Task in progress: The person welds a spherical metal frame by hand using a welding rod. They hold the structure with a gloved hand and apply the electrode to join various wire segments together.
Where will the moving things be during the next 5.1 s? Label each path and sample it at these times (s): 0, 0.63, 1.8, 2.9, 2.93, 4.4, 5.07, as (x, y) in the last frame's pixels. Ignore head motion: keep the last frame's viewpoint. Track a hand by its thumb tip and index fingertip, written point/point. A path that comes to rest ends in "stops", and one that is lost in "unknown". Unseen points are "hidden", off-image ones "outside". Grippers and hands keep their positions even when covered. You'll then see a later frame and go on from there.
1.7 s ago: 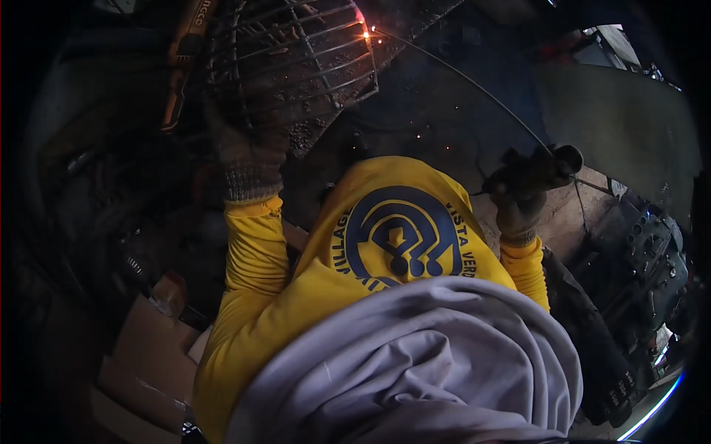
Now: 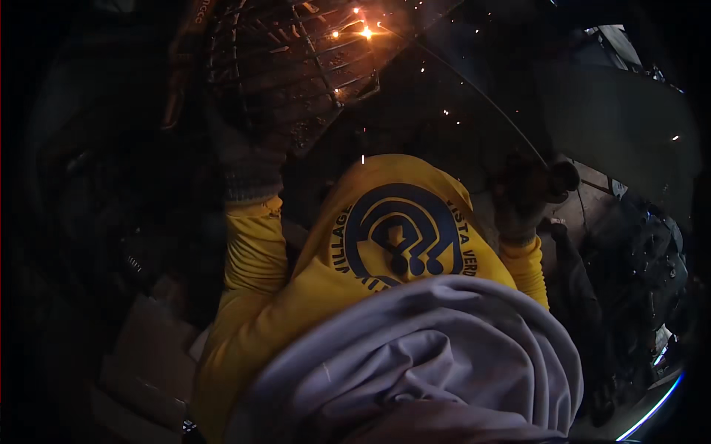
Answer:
electrode holder with welding rod: (538, 182) (528, 178) (530, 174) (535, 178) (535, 177) (535, 173) (522, 170)
left hand: (205, 91)/(232, 69) (206, 97)/(226, 80) (204, 86)/(239, 57) (215, 85)/(252, 66) (213, 82)/(250, 59) (225, 83)/(251, 89) (211, 84)/(234, 68)
right hand: (547, 187)/(525, 160) (486, 186)/(505, 160) (486, 183)/(503, 158) (493, 180)/(512, 155) (491, 182)/(510, 156) (490, 179)/(500, 160) (486, 181)/(492, 161)

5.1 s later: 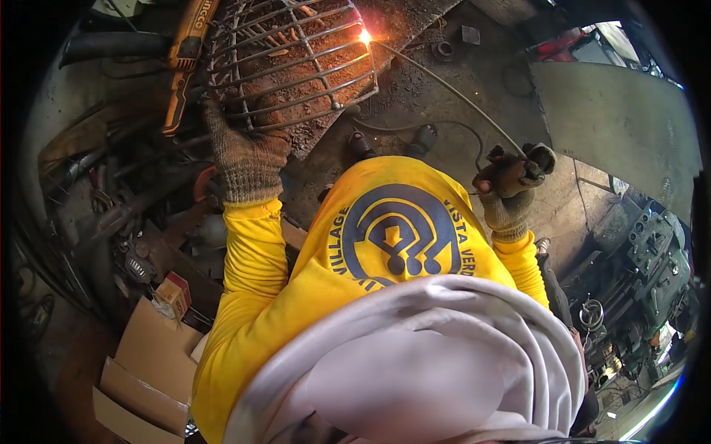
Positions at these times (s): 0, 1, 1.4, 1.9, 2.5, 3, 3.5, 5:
rounded metal wire cage: (292, 58) (290, 59) (288, 58) (286, 59) (286, 61) (286, 59) (272, 38) (252, 98)
electrode holder with welding rod: (519, 172) (526, 177) (516, 170) (514, 177) (512, 177) (536, 170) (536, 171) (463, 89)
left hand: (211, 92)/(233, 76) (211, 96)/(239, 80) (209, 94)/(233, 88) (207, 92)/(231, 73) (213, 90)/(233, 73) (202, 91)/(219, 78) (184, 89)/(207, 68) (213, 164)/(230, 145)
right hand: (482, 184)/(488, 164) (480, 178)/(500, 153) (475, 182)/(492, 155) (479, 189)/(486, 167) (477, 183)/(489, 163) (493, 181)/(506, 155) (496, 175)/(508, 150) (444, 128)/(444, 101)

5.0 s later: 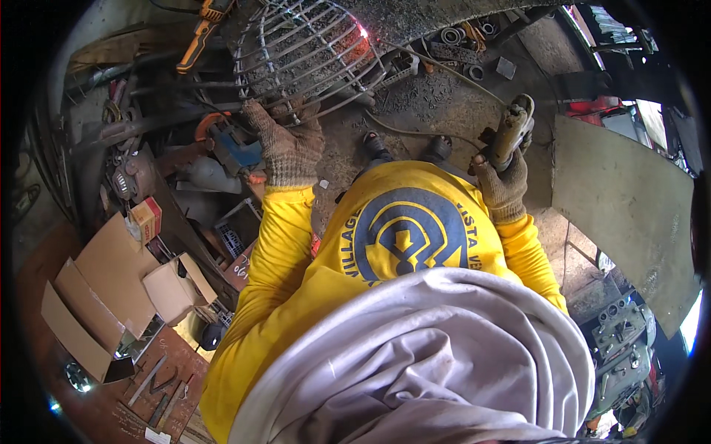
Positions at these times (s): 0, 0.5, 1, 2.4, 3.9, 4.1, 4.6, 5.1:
electrode holder with welding rod: (510, 131) (505, 134) (497, 132) (490, 138) (492, 140) (491, 139) (500, 141) (493, 139)
right hand: (478, 159)/(488, 134) (472, 160)/(482, 139) (468, 157)/(477, 133) (462, 160)/(473, 133) (462, 161)/(473, 137) (461, 158)/(471, 136) (467, 154)/(482, 125) (463, 159)/(473, 135)

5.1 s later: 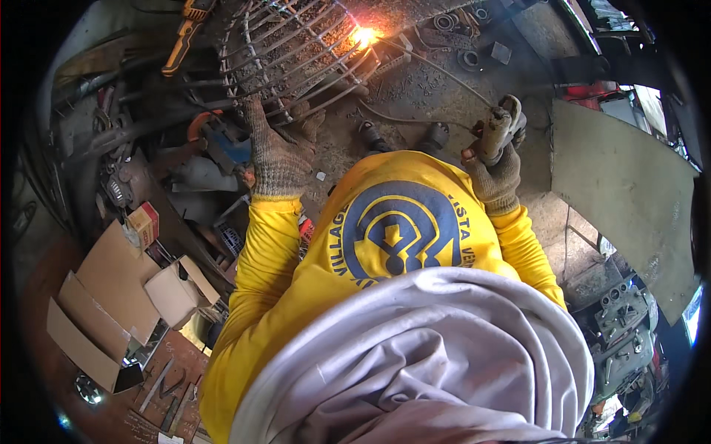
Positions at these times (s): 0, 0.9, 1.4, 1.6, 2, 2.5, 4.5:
left hand: (249, 101)/(277, 94) (257, 106)/(281, 97) (253, 108)/(278, 94) (256, 103)/(276, 90) (252, 100)/(276, 94) (253, 103)/(277, 97) (248, 150)/(265, 91)
right hand: (469, 153)/(478, 128) (463, 148)/(473, 138) (478, 147)/(490, 112) (466, 146)/(475, 116) (467, 155)/(479, 126) (461, 151)/(474, 127) (468, 149)/(480, 122)

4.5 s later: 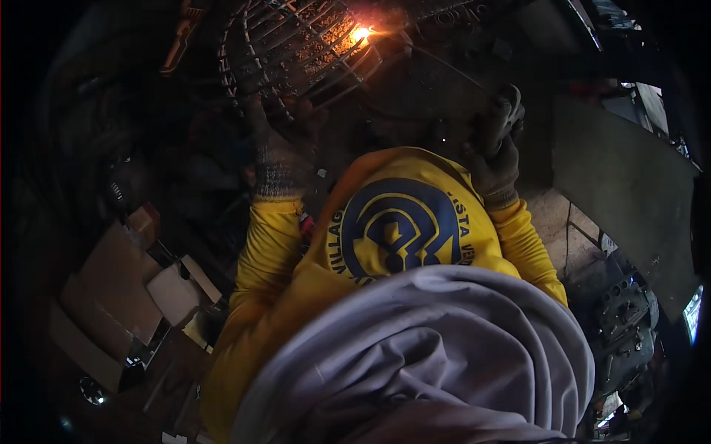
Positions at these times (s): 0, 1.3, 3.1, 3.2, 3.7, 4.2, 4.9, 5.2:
left hand: (247, 147)/(264, 88) (252, 107)/(276, 93) (252, 94)/(281, 81) (253, 92)/(280, 80) (243, 96)/(280, 90) (291, 105)/(322, 100) (241, 98)/(281, 88) (240, 97)/(280, 91)

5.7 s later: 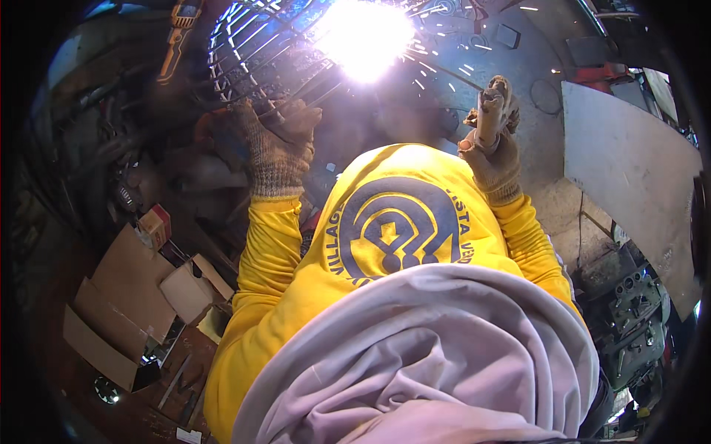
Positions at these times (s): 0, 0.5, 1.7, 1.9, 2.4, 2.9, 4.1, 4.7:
electrode holder with welding rod: (492, 114) (498, 114) (498, 114) (498, 115) (489, 116) (485, 113) (481, 104) (481, 102)
left hand: (242, 100)/(273, 95) (257, 96)/(284, 86) (239, 105)/(276, 94) (237, 103)/(273, 89) (239, 100)/(274, 96) (243, 102)/(279, 90) (232, 102)/(270, 93) (240, 108)/(276, 97)
right hand: (459, 141)/(470, 125) (469, 142)/(479, 115) (461, 140)/(471, 118) (470, 133)/(494, 92) (464, 146)/(473, 115) (457, 140)/(467, 125) (453, 137)/(466, 108) (455, 134)/(466, 103)

